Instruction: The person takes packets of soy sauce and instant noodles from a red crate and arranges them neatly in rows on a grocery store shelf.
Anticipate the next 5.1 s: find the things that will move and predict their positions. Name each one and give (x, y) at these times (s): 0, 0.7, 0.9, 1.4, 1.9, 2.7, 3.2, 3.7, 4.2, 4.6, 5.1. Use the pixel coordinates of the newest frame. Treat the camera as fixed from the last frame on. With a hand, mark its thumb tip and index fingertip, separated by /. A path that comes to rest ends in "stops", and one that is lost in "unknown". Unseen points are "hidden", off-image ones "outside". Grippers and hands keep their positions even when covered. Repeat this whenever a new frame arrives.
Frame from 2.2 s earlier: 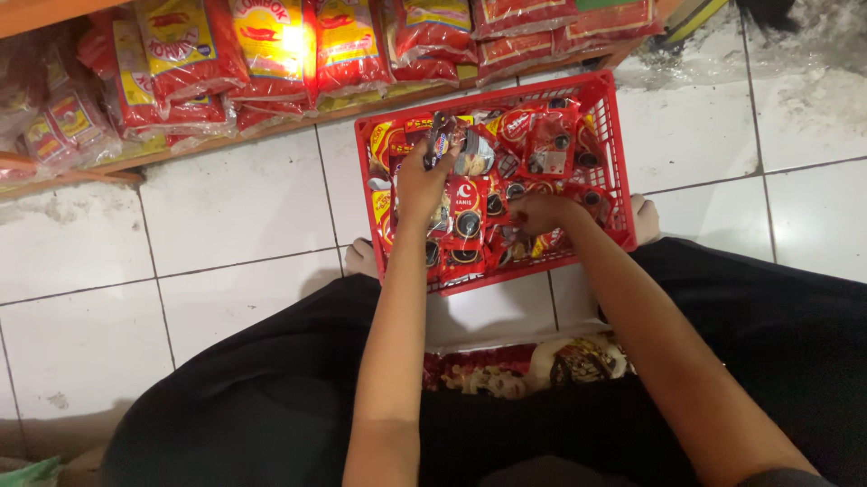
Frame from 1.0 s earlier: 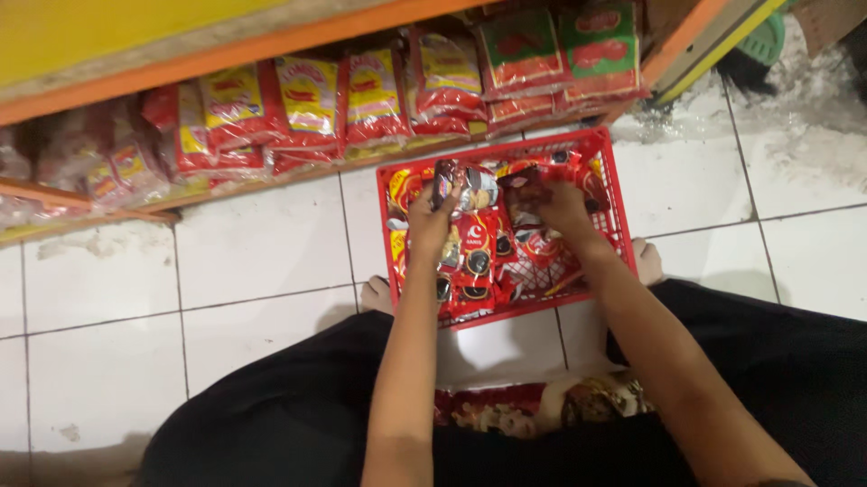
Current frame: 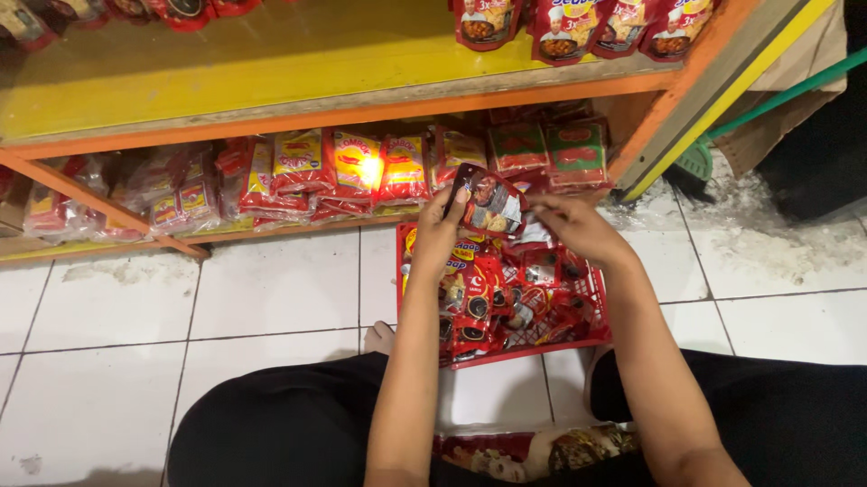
dark red Sedaap soy sauce pouch: (486, 203) (472, 78) (472, 53) (440, 13) outside outside outside outside outside outside outside
dark red Sedaap soy sauce pouch: (528, 223) (535, 127) (529, 94) (491, 81) (573, 45) (597, 67) (587, 116) (593, 108) (588, 94) (591, 84) (586, 93)
left hand: (463, 190)/(472, 185) (432, 72)/(437, 80) (455, 71)/(431, 81) (473, 41)/(478, 56) (459, 18)/(474, 18) (498, 49)/(487, 39) (550, 69)/(547, 23) (530, 89)/(529, 22) (498, 22)/(486, 16) (496, 51)/(473, 30) (508, 53)/(467, 5)
right hand: (538, 209)/(529, 198) (525, 100)/(524, 101) (527, 76)/(528, 74) (506, 107)/(508, 92) (569, 55)/(575, 39) (598, 68)/(604, 52) (594, 65)/(589, 71) (599, 61)/(597, 63) (588, 75)/(590, 76) (597, 72)/(602, 71) (593, 83)/(592, 93)

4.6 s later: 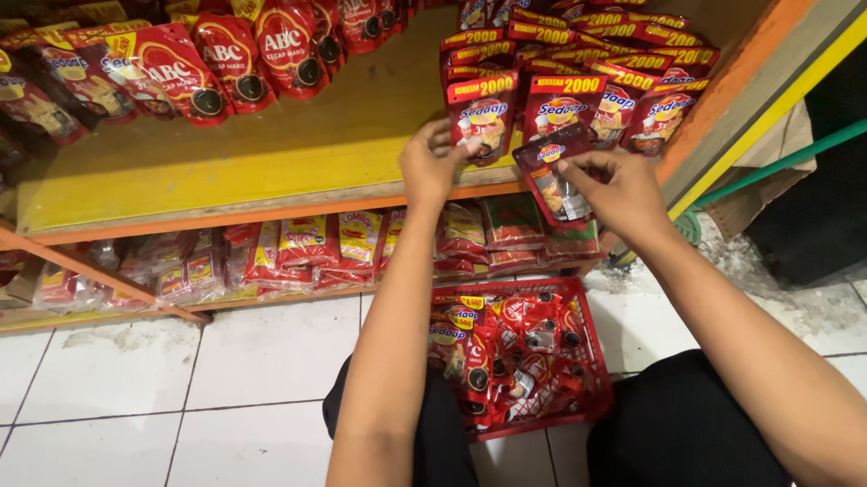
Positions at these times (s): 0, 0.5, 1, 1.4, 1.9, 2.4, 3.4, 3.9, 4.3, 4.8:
dark red Sedaap soy sauce pouch: (481, 119) (487, 116) (488, 112) (470, 86) (470, 86) (470, 86) (470, 86) (470, 86) (470, 86) hidden
dark red Sedaap soy sauce pouch: (558, 176) (554, 183) (561, 177) (554, 151) (513, 136) (499, 125) (496, 121) (492, 109) (493, 111) (502, 157)
left hand: (473, 144)/(453, 126) (484, 144)/(447, 105) (482, 141)/(446, 108) (493, 139)/(493, 131) (492, 139)/(489, 142) (524, 137)/(495, 134) (482, 152)/(455, 116) (478, 146)/(457, 109) (484, 150)/(453, 104) (502, 167)/(469, 125)
right hand: (562, 167)/(568, 164) (559, 177)/(560, 183) (566, 176)/(562, 165) (571, 146)/(572, 122) (535, 143)/(522, 139) (510, 173)/(510, 147) (491, 180)/(489, 137) (496, 173)/(485, 128) (510, 180)/(492, 148) (548, 212)/(539, 190)

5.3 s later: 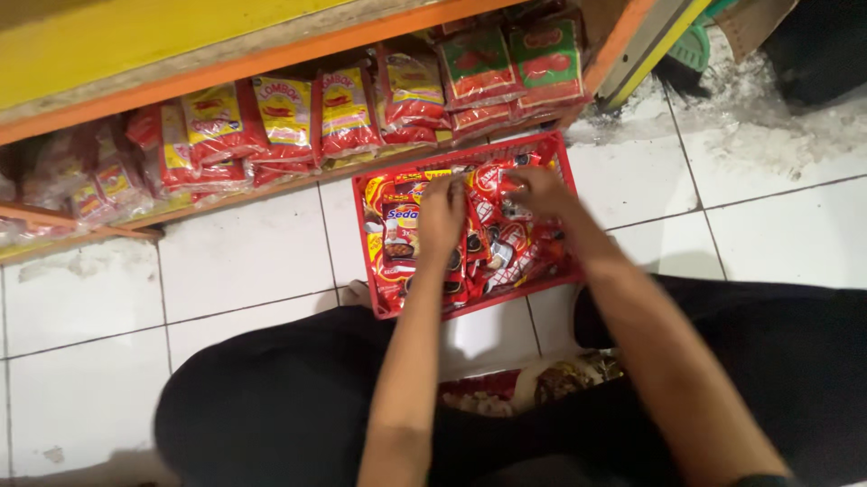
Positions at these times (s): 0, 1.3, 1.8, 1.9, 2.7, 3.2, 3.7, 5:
red ABC soy sauce pouch: hidden (493, 177) (485, 175) (476, 160) (418, 171) (383, 179) hidden hidden
red ABC soy sauce pouch: hidden hidden hidden hidden (490, 183) (446, 168) (408, 73) (324, 6)
left hand: (460, 181)/(461, 172) (488, 183)/(473, 176) (484, 192)/(473, 176) (468, 184)/(459, 175) (422, 176)/(423, 194) (418, 154)/(424, 137) outside outside
right hand: (511, 198)/(508, 176) (487, 175)/(485, 161) (482, 182)/(478, 182) (488, 162)/(483, 159) (486, 180)/(497, 184) (450, 147)/(449, 161) (382, 33)/(402, 13) outside

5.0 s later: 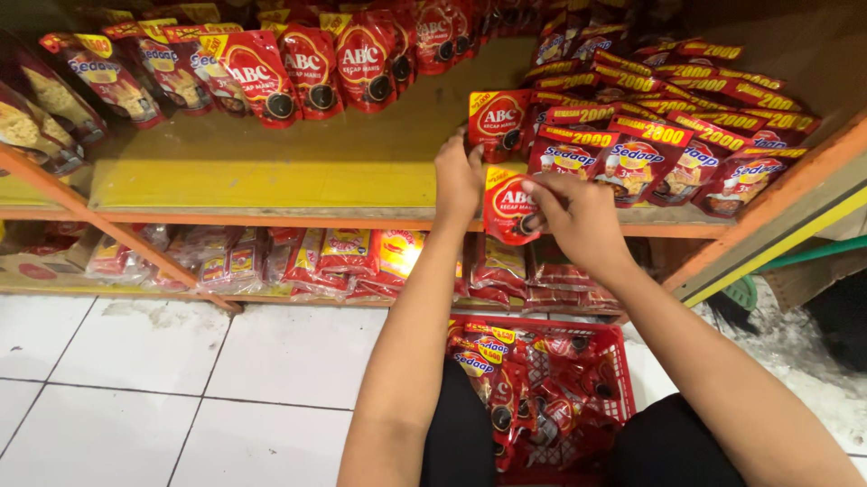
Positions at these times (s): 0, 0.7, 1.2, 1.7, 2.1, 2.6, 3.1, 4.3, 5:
red ABC soy sauce pouch: (499, 124) (486, 108) stops
red ABC soy sauce pouch: (512, 206) (509, 168) (502, 164) (490, 156) (475, 141) (489, 118) stops
left hand: (477, 143)/(465, 126) (469, 156)/(465, 152) (461, 144)/(441, 121) (481, 177)/(462, 159) (469, 161)/(454, 149) (475, 144)/(463, 129) (483, 155)/(441, 115) (526, 367)/(515, 344) (542, 334)/(531, 327)
right hand: (530, 187)/(527, 181) (529, 162)/(528, 157) (512, 193)/(536, 138) (503, 189)/(528, 127) (499, 202)/(517, 138) (498, 210)/(511, 148) (533, 214)/(529, 185) (559, 344)/(598, 336) (563, 325)/(556, 331)

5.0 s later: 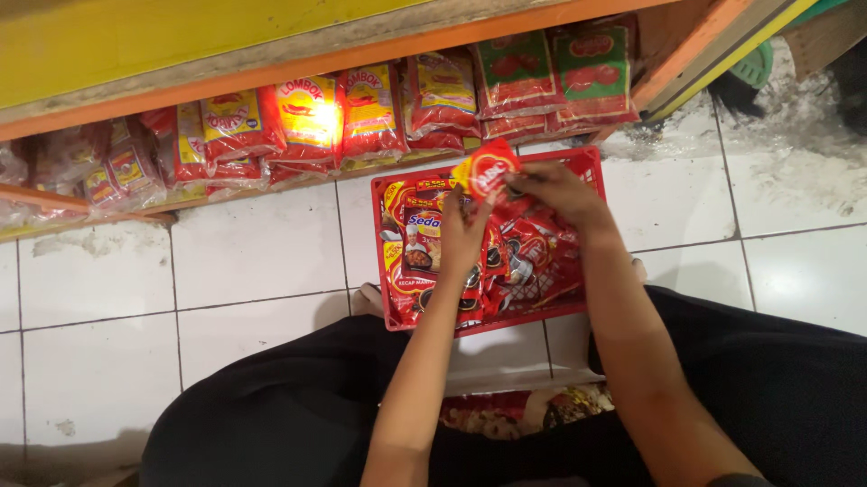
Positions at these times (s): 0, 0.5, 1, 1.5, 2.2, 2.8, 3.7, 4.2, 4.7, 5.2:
red ABC soy sauce pouch: (489, 176) (419, 190) (361, 148) outside outside outside outside outside outside outside
red ABC soy sauce pouch: hidden (490, 207) (478, 180) hidden hidden hidden hidden outside outside outside
left hand: (486, 197)/(475, 188) (408, 191)/(414, 223) (342, 143)/(368, 150) (155, 16)/(250, 17) (141, 9)/(238, 27) (142, 6)/(217, 1) outside outside outside outside
right hand: (511, 179)/(506, 185) (488, 191)/(485, 183) (495, 150)/(499, 142) outside (341, 55)/(340, 41) (343, 97)/(363, 78) (256, 82)/outside outside outside outside

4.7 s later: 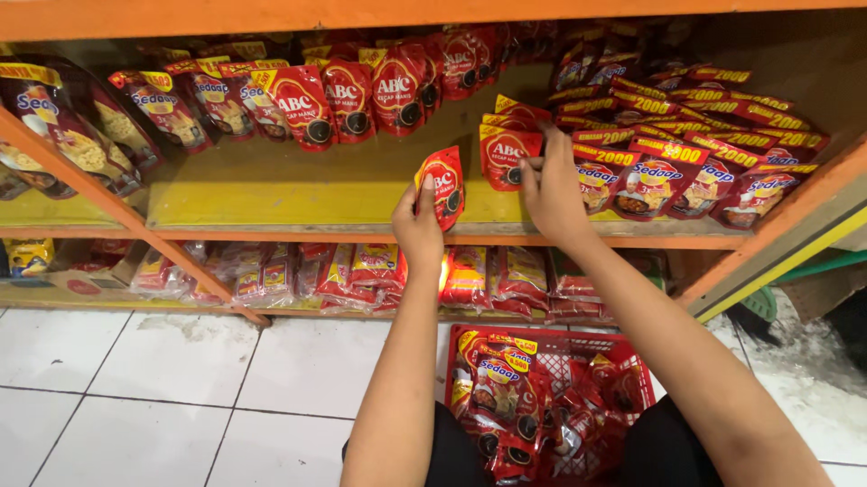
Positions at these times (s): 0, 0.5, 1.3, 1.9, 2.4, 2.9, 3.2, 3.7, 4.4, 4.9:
red ABC soy sauce pouch: (442, 188) (436, 187) (438, 187) (486, 182) (514, 165) (522, 182) stops
red ABC soy sauce pouch: (509, 157) (512, 151) (523, 146) (526, 151) (526, 151) hidden hidden hidden hidden hidden
red ABC soy sauce pouches: hidden hidden hidden hidden hidden hidden hidden (590, 373) (587, 372) (565, 357)
left hand: (427, 180)/(432, 183) (424, 180)/(429, 180) (425, 180)/(429, 177) (475, 175)/(480, 171) (517, 193)/(489, 172) (564, 181)/(526, 152) (649, 268)/(642, 266) (557, 354)/(552, 349) (545, 346)/(539, 348) (548, 330)/(557, 331)
right hand: (523, 165)/(537, 130) (499, 210)/(467, 177) (501, 189)/(489, 174) (552, 155)/(529, 90) (599, 205)/(582, 164) (644, 230)/(632, 219) (633, 295)/(635, 286) (587, 394)/(570, 371) (592, 370)/(586, 363) (582, 361)/(564, 350)

